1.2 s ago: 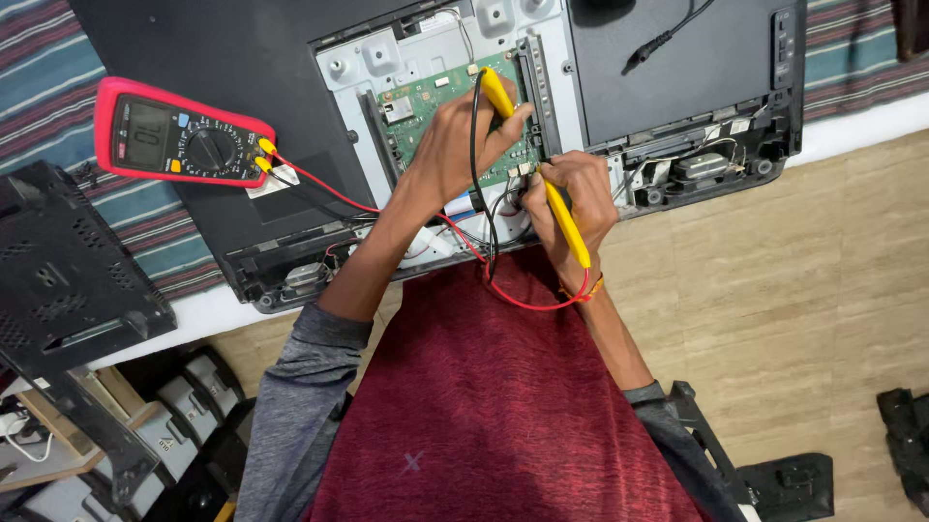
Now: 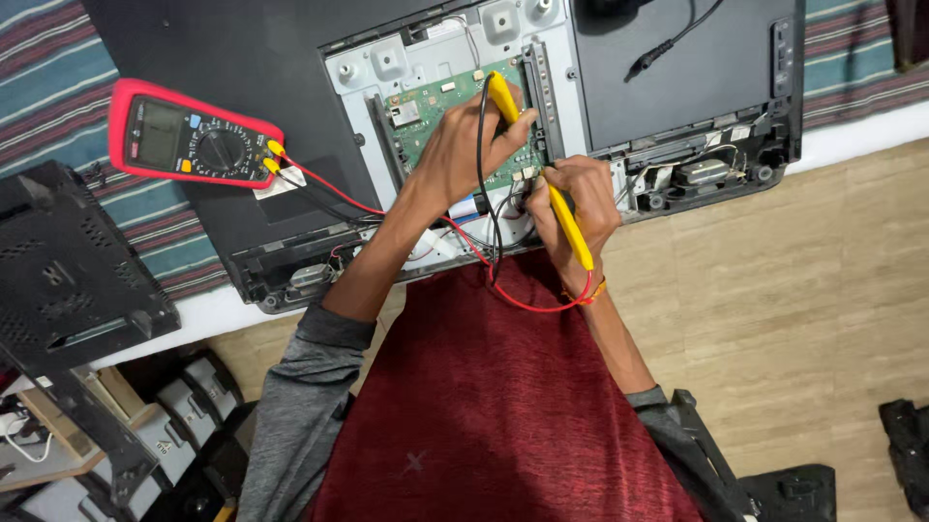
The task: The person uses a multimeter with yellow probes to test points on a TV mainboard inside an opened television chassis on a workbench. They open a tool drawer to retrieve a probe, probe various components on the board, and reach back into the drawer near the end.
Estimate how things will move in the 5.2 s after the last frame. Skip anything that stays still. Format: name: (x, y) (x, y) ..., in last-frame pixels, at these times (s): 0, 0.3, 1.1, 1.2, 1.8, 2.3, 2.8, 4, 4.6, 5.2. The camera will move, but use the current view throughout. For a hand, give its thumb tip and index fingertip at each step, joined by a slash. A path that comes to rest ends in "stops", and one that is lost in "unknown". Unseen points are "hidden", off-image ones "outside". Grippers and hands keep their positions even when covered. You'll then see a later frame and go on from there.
yellow multimeter probe with black lead: (505, 101) (509, 101) (502, 96) (502, 97) (529, 83) (538, 68) (466, 141) (447, 166) (407, 179) (371, 175)
yellow multimeter probe with red lead: (569, 226) (569, 226) (568, 226) (568, 226) (579, 219) (586, 211) (584, 210) (596, 181) (641, 132) (623, 147)
left hand: (530, 122)/(514, 107) (532, 120)/(515, 108) (528, 114)/(513, 99) (528, 115)/(512, 100) (547, 109)/(524, 108) (556, 93)/(539, 70) (499, 144)/(487, 133) (478, 167)/(467, 152) (427, 156)/(421, 139) (362, 166)/(384, 123)
right hand: (540, 179)/(552, 176) (538, 179)/(552, 176) (539, 179)/(551, 177) (538, 178)/(551, 176) (551, 177)/(562, 169) (566, 164)/(573, 160) (562, 162)/(571, 157) (579, 141)/(596, 120) (652, 132)/(642, 82) (673, 132)/(665, 110)

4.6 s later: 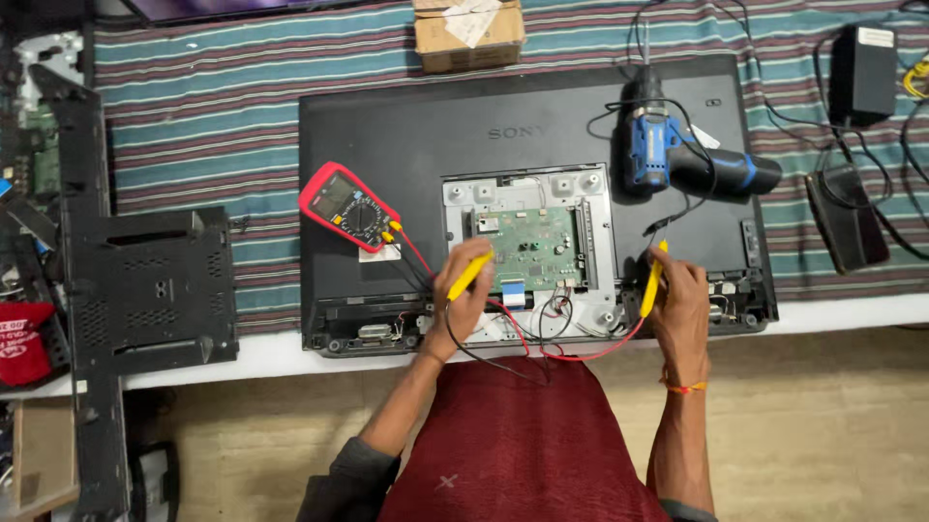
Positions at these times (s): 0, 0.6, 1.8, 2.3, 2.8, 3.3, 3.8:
yellow multimeter probe with black lead: (469, 276) (436, 273) (437, 259) stops
left hand: (487, 263)/(485, 251) (428, 266)/(457, 237) (572, 371)/(585, 352) (526, 340)/(541, 323) (539, 348)/(553, 335) (531, 371)/(534, 357) (471, 321)/(467, 304)
right hand: (661, 289)/(652, 249) (678, 284)/(671, 265) (541, 296)/(555, 261) (612, 280)/(615, 271) (625, 313)/(620, 310) (760, 443)/(755, 441) (477, 374)/(476, 369)

